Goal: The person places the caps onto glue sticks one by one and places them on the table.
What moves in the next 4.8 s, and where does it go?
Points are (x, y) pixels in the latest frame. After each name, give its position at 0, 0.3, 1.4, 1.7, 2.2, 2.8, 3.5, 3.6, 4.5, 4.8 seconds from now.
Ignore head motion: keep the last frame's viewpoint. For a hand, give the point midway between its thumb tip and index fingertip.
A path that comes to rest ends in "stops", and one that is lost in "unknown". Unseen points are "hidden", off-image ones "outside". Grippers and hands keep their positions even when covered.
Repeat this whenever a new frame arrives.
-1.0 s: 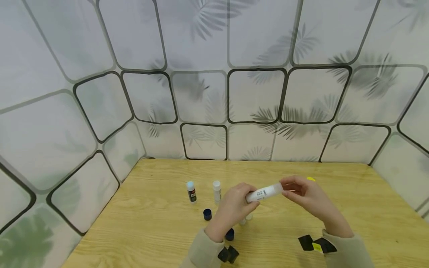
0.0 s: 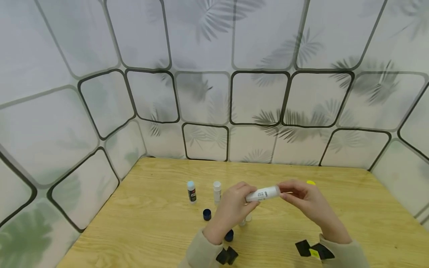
white glue stick: (263, 194) (263, 194) (263, 194) (262, 194) (261, 194) (264, 196) (262, 194) (261, 193) (259, 188) (273, 186)
clear glue stick cap: (277, 191) (277, 191) (278, 190) (278, 191) (276, 192) (279, 191) (271, 183) (268, 182) (264, 178) (278, 174)
right hand: (279, 190) (278, 190) (278, 188) (277, 190) (274, 192) (277, 191) (270, 182) (267, 181) (262, 180) (275, 175)

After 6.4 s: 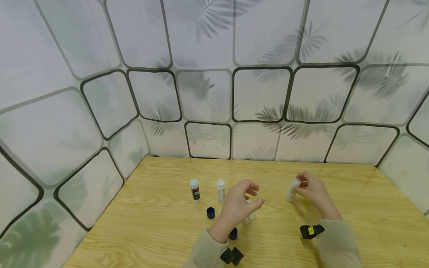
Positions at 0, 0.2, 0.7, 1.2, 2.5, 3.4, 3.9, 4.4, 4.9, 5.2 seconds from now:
right hand: (294, 182) (293, 183) (293, 181) (293, 181) (295, 173) (291, 176) unknown

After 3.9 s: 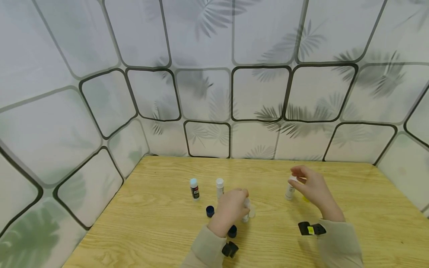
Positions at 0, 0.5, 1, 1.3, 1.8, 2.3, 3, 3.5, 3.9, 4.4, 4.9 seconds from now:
white glue stick: (246, 211) (246, 212) (246, 212) (246, 211) (246, 206) (246, 188) (244, 177) (243, 176) (242, 175) (241, 173) (237, 177)
left hand: (248, 204) (247, 205) (247, 206) (247, 207) (246, 203) (247, 188) (243, 176) (242, 175) (241, 175) (238, 172) (239, 172)

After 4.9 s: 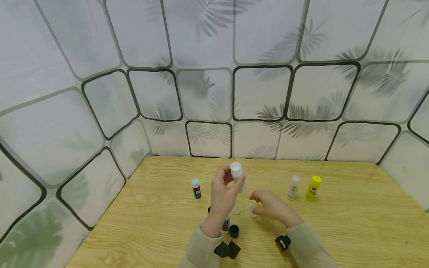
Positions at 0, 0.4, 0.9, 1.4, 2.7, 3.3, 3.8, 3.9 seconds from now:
white glue stick: (239, 176) (241, 177) (244, 180) (247, 181) (248, 182) (250, 183) (253, 188) (254, 188)
clear glue stick cap: (253, 211) (253, 211) (254, 211) (253, 211) (263, 197) (273, 185) stops
left hand: (241, 171) (245, 174) (250, 178) (252, 180) (252, 182) (253, 184) (255, 188) (255, 188)
right hand: (251, 205) (250, 206) (249, 208) (251, 210) (260, 197) (270, 185) stops

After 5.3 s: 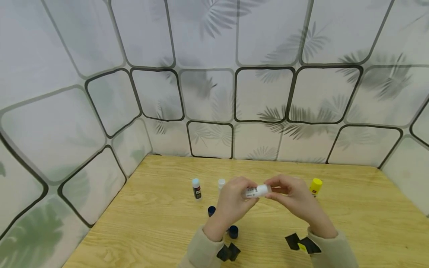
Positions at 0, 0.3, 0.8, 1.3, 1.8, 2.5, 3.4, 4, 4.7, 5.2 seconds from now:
white glue stick: (256, 192) (256, 192) (259, 192) (261, 193) (259, 189) (259, 189) (274, 186) (272, 193) stops
clear glue stick cap: (267, 190) (267, 189) (269, 186) (273, 184) (270, 180) (268, 180) (278, 177) (275, 183) stops
right hand: (265, 190) (265, 190) (268, 187) (272, 184) (270, 181) (266, 180) (276, 178) (274, 182) stops

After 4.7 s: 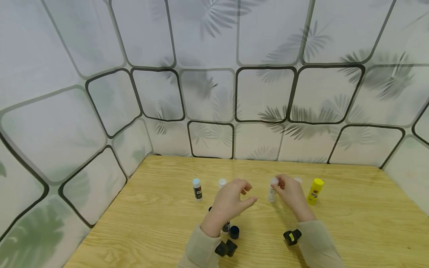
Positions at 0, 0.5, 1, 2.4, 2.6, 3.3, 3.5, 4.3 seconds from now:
dark blue glue stick: (226, 227) (226, 227) (226, 227) (226, 227) (226, 227) (227, 221) (228, 221) (231, 195)
left hand: (255, 194) (254, 194) (254, 195) (231, 211) (230, 215) (227, 222) (228, 222) (233, 197)

